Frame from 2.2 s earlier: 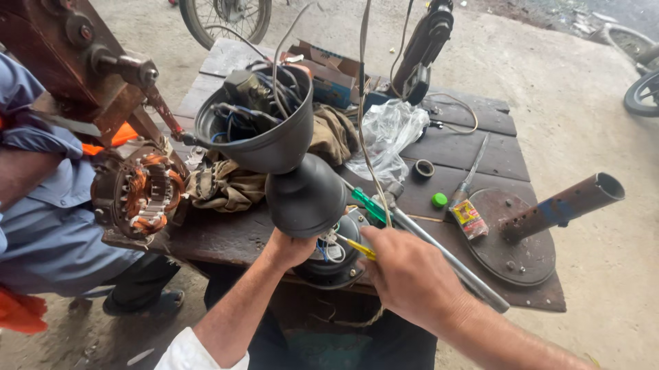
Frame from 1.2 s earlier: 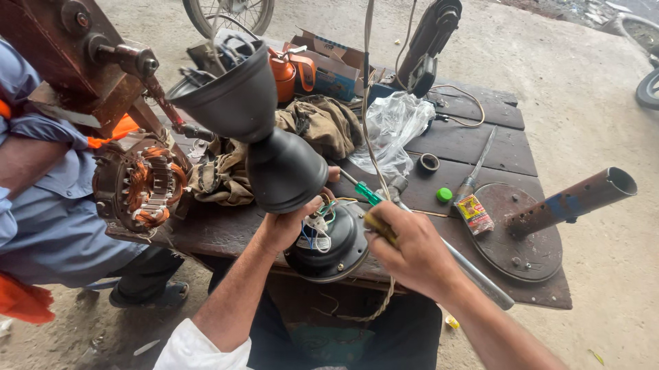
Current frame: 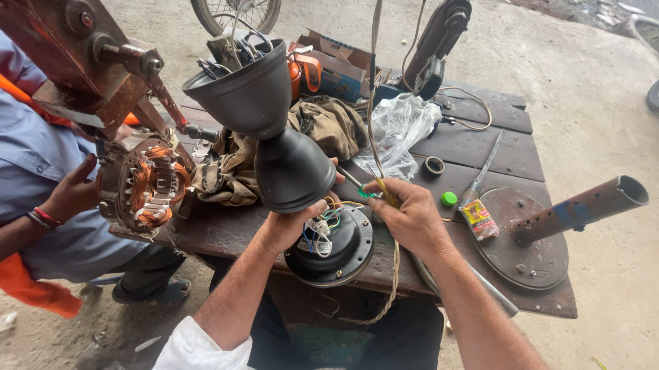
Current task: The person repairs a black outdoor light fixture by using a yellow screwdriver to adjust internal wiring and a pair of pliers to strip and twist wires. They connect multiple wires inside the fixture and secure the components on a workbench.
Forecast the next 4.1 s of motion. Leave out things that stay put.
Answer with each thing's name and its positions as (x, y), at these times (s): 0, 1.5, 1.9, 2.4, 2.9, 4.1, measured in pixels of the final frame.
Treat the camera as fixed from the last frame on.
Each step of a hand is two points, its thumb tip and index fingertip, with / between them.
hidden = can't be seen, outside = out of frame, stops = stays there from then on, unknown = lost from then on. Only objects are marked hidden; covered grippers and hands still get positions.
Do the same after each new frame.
black double-cup fixture with round base: (291, 166) (279, 159) (286, 155) stops
yellow screwdriver: (386, 192) (350, 233) (354, 231) (346, 225) (347, 232) (333, 224)
left hand: (324, 206)/(333, 161) (306, 206)/(317, 204) (308, 202)/(319, 202) (304, 202)/(319, 201) (307, 205)/(317, 203) (303, 202)/(311, 204)
right hand: (367, 203)/(363, 190) (352, 249)/(332, 236) (348, 242)/(335, 231) (349, 237)/(336, 224) (351, 238)/(334, 229) (330, 232)/(324, 220)

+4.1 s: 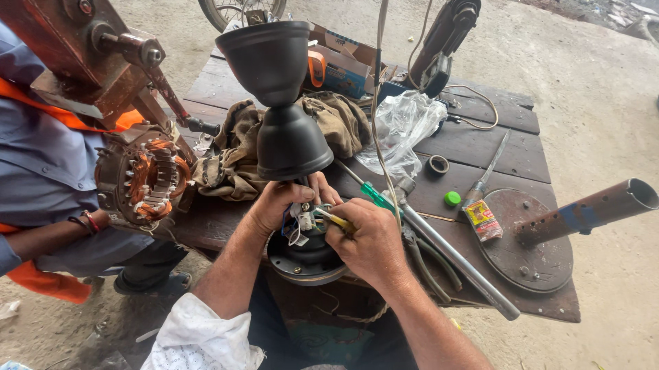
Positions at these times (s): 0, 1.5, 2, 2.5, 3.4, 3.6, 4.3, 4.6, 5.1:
black double-cup fixture with round base: (291, 146) (282, 150) (282, 151) (282, 155) (277, 158) (274, 161) (263, 170) (288, 166) (280, 168)
yellow screwdriver: (338, 220) (310, 229) (310, 228) (305, 235) (303, 227) (304, 228) (363, 270) (387, 269) (372, 254)
left hand: (307, 197)/(316, 199) (292, 202)/(306, 210) (292, 203)/(306, 209) (295, 210)/(305, 212) (296, 211)/(303, 208) (297, 212)/(303, 210) (301, 208)/(308, 194) (319, 211)/(337, 204) (321, 204)/(336, 190)
right hand: (335, 228)/(329, 215) (316, 238)/(315, 228) (313, 240)/(319, 234) (309, 244)/(314, 235) (301, 238)/(309, 234) (297, 241)/(305, 233) (320, 290)/(358, 252) (342, 280)/(379, 247) (380, 272)/(377, 238)

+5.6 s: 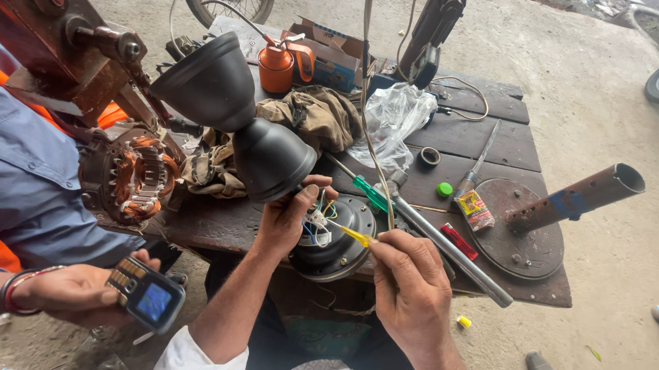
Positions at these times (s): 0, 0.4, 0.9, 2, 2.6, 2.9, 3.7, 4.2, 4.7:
black double-cup fixture with round base: (271, 158) (272, 158) (271, 155) (270, 156) (266, 157) (266, 158) (276, 164) (292, 166) (307, 173)
yellow screwdriver: (356, 235) (352, 235) (341, 230) (346, 226) (346, 225) (340, 224) (348, 230) (355, 233) (364, 233)
bundle of blue and white wire: hidden hidden hidden hidden hidden hidden (200, 56) (225, 65) (254, 75)
left hand: (315, 186)/(328, 181) (314, 186)/(329, 185) (313, 183)/(328, 185) (312, 182)/(325, 184) (310, 183)/(322, 184) (308, 182)/(321, 183) (316, 189)/(325, 189) (328, 194)/(337, 190) (339, 205)/(341, 204)
right hand: (372, 257)/(374, 243) (366, 258)/(364, 242) (366, 264)/(352, 237) (352, 243)/(359, 210) (352, 233)/(365, 219) (349, 237)/(358, 223) (358, 251)/(368, 229) (367, 241)/(372, 234) (367, 245)/(386, 242)

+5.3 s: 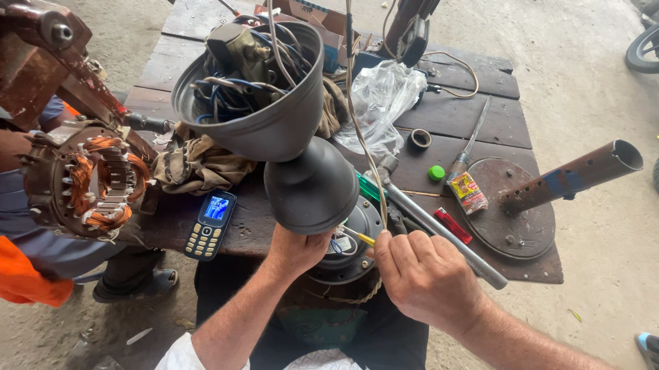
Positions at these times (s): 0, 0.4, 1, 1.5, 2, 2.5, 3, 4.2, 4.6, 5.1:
black double-cup fixture with round base: (307, 179) (310, 186) (307, 191) (285, 169) (287, 167) (301, 180) (331, 207) (361, 207) (352, 214) (352, 214)
yellow screwdriver: (364, 238) (374, 252) (368, 264) (380, 246) (341, 229) (351, 221) (381, 230) (364, 270) (397, 269) (409, 258)
bundle of blue and white wire: (245, 87) (255, 87) (250, 84) (227, 29) (224, 24) (261, 50) (319, 131) (384, 163) (406, 144) (406, 144)
left hand: (340, 212)/(340, 214) (339, 219)/(341, 224) (336, 231)/(336, 223) (324, 209)/(325, 208) (317, 207)/(323, 204) (331, 227)/(330, 216) (350, 248)/(343, 220) (321, 258)/(320, 232) (273, 321)/(268, 306) outside/(296, 362)
right hand: (379, 254)/(388, 236) (375, 261)/(381, 246) (380, 280)/(378, 266) (364, 256)/(363, 241) (342, 239)/(333, 221) (340, 243)/(339, 243) (356, 239)/(359, 246) (341, 276)/(336, 268) (375, 278)/(374, 257) (417, 283)/(418, 237)

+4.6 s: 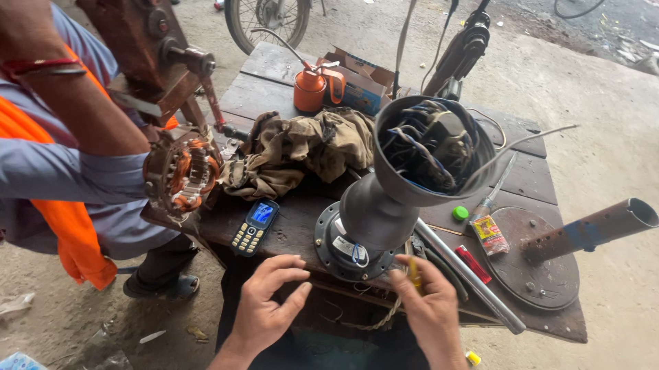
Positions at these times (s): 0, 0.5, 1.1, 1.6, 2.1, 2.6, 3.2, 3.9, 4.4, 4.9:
yellow screwdriver: (414, 274) (423, 254) (418, 227) stops
bundle of blue and white wire: (424, 152) (424, 152) (424, 152) (424, 152) (439, 153) (423, 137) outside (270, 300) (319, 321) (257, 211)
left hand: (307, 288)/(305, 276) (315, 350)/(318, 334) (311, 288)/(313, 269) (388, 186)/(427, 131) (430, 172)/(531, 125) (422, 118)/(484, 104) unknown
right hand: (394, 275)/(395, 260) (430, 284)/(434, 243) (425, 282)/(433, 264) (496, 251)/(503, 221) (510, 268)/(512, 230) (510, 253)/(511, 209) (489, 280)/(507, 228) (373, 326)/(374, 308) outside/(323, 295) (349, 351)/(351, 324)

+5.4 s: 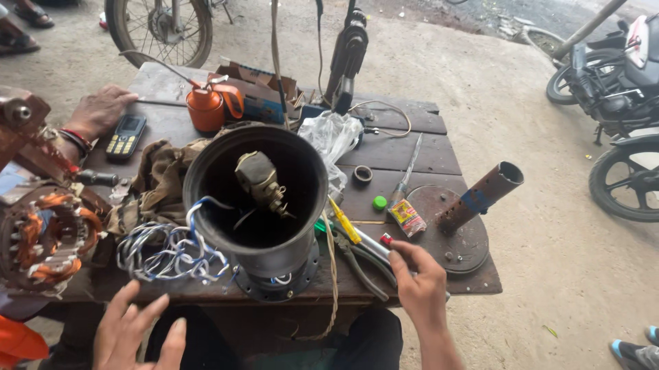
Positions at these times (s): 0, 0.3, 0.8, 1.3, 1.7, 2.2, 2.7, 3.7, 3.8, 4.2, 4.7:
clear plastic bag: (332, 142) (332, 142) (326, 137) (374, 156) stops
short thin piece of wire: hidden hidden hidden hidden hidden (290, 123) (307, 140) (292, 331) (293, 327) (289, 319) (291, 313)
left hand: (180, 324)/(161, 305) (213, 292)/(213, 281) (165, 71)/(173, 61) (174, 37)/(174, 37) (153, 36)/(154, 45) (139, 39)/(137, 51) (209, 229)/(200, 228) (291, 323)/(301, 323) (294, 330)/(291, 329) (287, 327)/(283, 318) (274, 307)/(278, 300)
right hand: (392, 253)/(392, 244) (349, 193)/(361, 167) (328, 150)/(312, 140) (301, 102)/(297, 100) (294, 91)/(290, 95) (300, 119)/(301, 117) (313, 144)/(319, 147) (295, 350)/(301, 340) (305, 342)/(299, 312) (300, 318)/(296, 311) (305, 321)/(303, 316)

